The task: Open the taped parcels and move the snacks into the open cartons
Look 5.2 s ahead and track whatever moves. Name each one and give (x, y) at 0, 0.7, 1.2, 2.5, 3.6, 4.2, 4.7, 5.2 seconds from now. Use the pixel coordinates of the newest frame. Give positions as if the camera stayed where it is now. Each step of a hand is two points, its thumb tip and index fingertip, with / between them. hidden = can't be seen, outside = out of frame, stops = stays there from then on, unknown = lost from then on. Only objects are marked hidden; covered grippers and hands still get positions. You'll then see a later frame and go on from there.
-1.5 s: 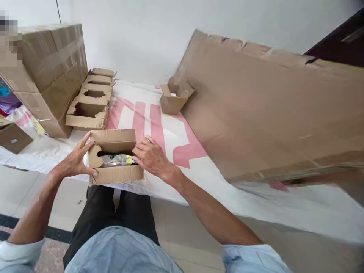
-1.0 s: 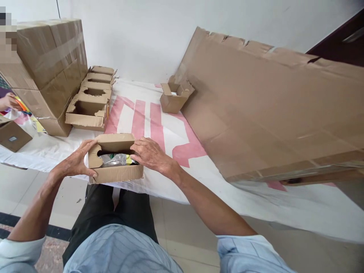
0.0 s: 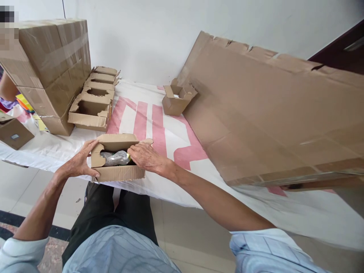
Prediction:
green and clear snack bag: (117, 159) (121, 152) (130, 133) (100, 113) (111, 97) (116, 89) (117, 96) (134, 98)
left hand: (101, 177)/(102, 139) (100, 173)/(102, 141) (99, 177)/(101, 139) (105, 133)/(100, 127) (111, 121)/(107, 108) (114, 115)/(109, 101) (115, 114)/(113, 103) (103, 120)/(102, 111)
right hand: (132, 154)/(132, 158) (120, 132)/(128, 139) (130, 96)/(143, 110) unknown

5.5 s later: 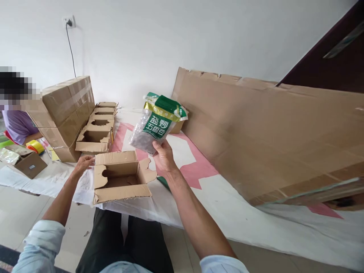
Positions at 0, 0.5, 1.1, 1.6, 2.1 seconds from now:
green and clear snack bag: (156, 124) (164, 129) (157, 125) (155, 125) (141, 124)
open empty cardboard carton: (94, 139) (97, 133) (100, 129) (102, 123) (104, 121)
right hand: (152, 140)/(152, 136) (160, 148)/(161, 144) (160, 147)/(161, 144) (160, 147)/(163, 144) (147, 140)/(150, 137)

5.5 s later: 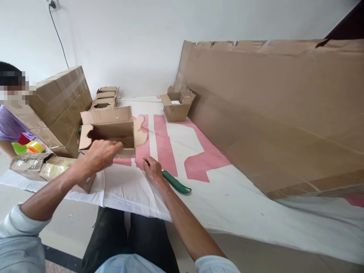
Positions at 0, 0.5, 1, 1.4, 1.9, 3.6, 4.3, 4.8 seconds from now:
small cardboard box with notched flaps: (109, 135) (92, 136) (92, 136) (92, 135) (92, 139) stops
parcel with yellowish tape: (64, 171) (64, 171) (64, 171) (64, 171) (64, 171) (110, 183) stops
left hand: (109, 153)/(116, 154) (91, 143)/(94, 142) (92, 143)/(94, 142) (91, 148)/(94, 139) (79, 170)/(83, 148) (88, 183)/(89, 179) (89, 180)/(90, 179) (90, 180)/(91, 179)

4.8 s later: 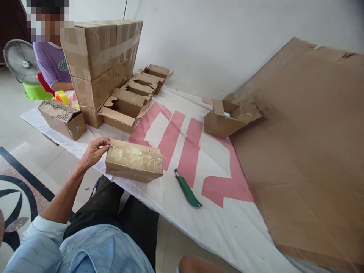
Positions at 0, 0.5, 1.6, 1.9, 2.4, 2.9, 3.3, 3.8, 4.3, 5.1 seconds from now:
green utility knife: (188, 190) (188, 190) (188, 190) (188, 190) (187, 180) (153, 156) (134, 149) (129, 149) (134, 148) (150, 152)
left hand: (110, 147)/(110, 147) (111, 148)/(110, 147) (114, 155)/(115, 147) (114, 154)/(114, 147) (113, 157)/(116, 149) (112, 159)/(117, 151) (111, 161)/(118, 152) (110, 161)/(119, 153) (112, 159)/(120, 152) (114, 160)/(122, 152)

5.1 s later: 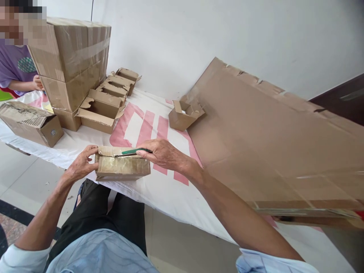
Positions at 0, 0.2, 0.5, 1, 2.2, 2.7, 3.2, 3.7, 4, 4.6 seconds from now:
green utility knife: (134, 152) (139, 148) (134, 150) (126, 151) (168, 166) (194, 182) stops
left hand: (99, 164)/(107, 155) (100, 165)/(106, 156) (101, 165)/(108, 157) (100, 165)/(108, 157) (106, 172)/(107, 143) (105, 173)/(106, 139) (103, 173)/(105, 140) (103, 169)/(108, 140) (104, 170)/(109, 139) (106, 171)/(107, 139)
right hand: (138, 151)/(139, 158) (141, 148)/(144, 157) (134, 151)/(135, 158) (125, 152)/(132, 157) (160, 167)/(159, 163) (133, 165)/(142, 146) (137, 160)/(143, 145) (151, 159)/(156, 147) (150, 161)/(146, 154) (134, 164)/(134, 166)

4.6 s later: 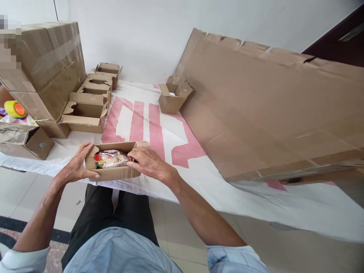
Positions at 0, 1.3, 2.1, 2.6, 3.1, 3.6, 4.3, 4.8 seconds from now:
parcel with yellowish tape: (113, 162) (106, 167) (108, 168) (104, 168) (107, 189) stops
red and white rice cracker bag: (111, 159) (108, 158) (109, 157) (122, 150) (114, 147) (101, 124) (105, 136) (113, 148)
left hand: (100, 175)/(96, 143) (100, 174)/(92, 142) (100, 175)/(90, 143) (96, 174)/(88, 141) (105, 156)/(113, 141) (102, 141)/(92, 124) (74, 118)/(77, 128) (88, 128)/(90, 116)
right hand: (127, 162)/(127, 163) (123, 149)/(120, 153) (120, 148)/(118, 152) (145, 124)/(138, 127) (123, 107)/(116, 107) (118, 124)/(111, 122) (114, 129)/(118, 128) (116, 132)/(117, 130)

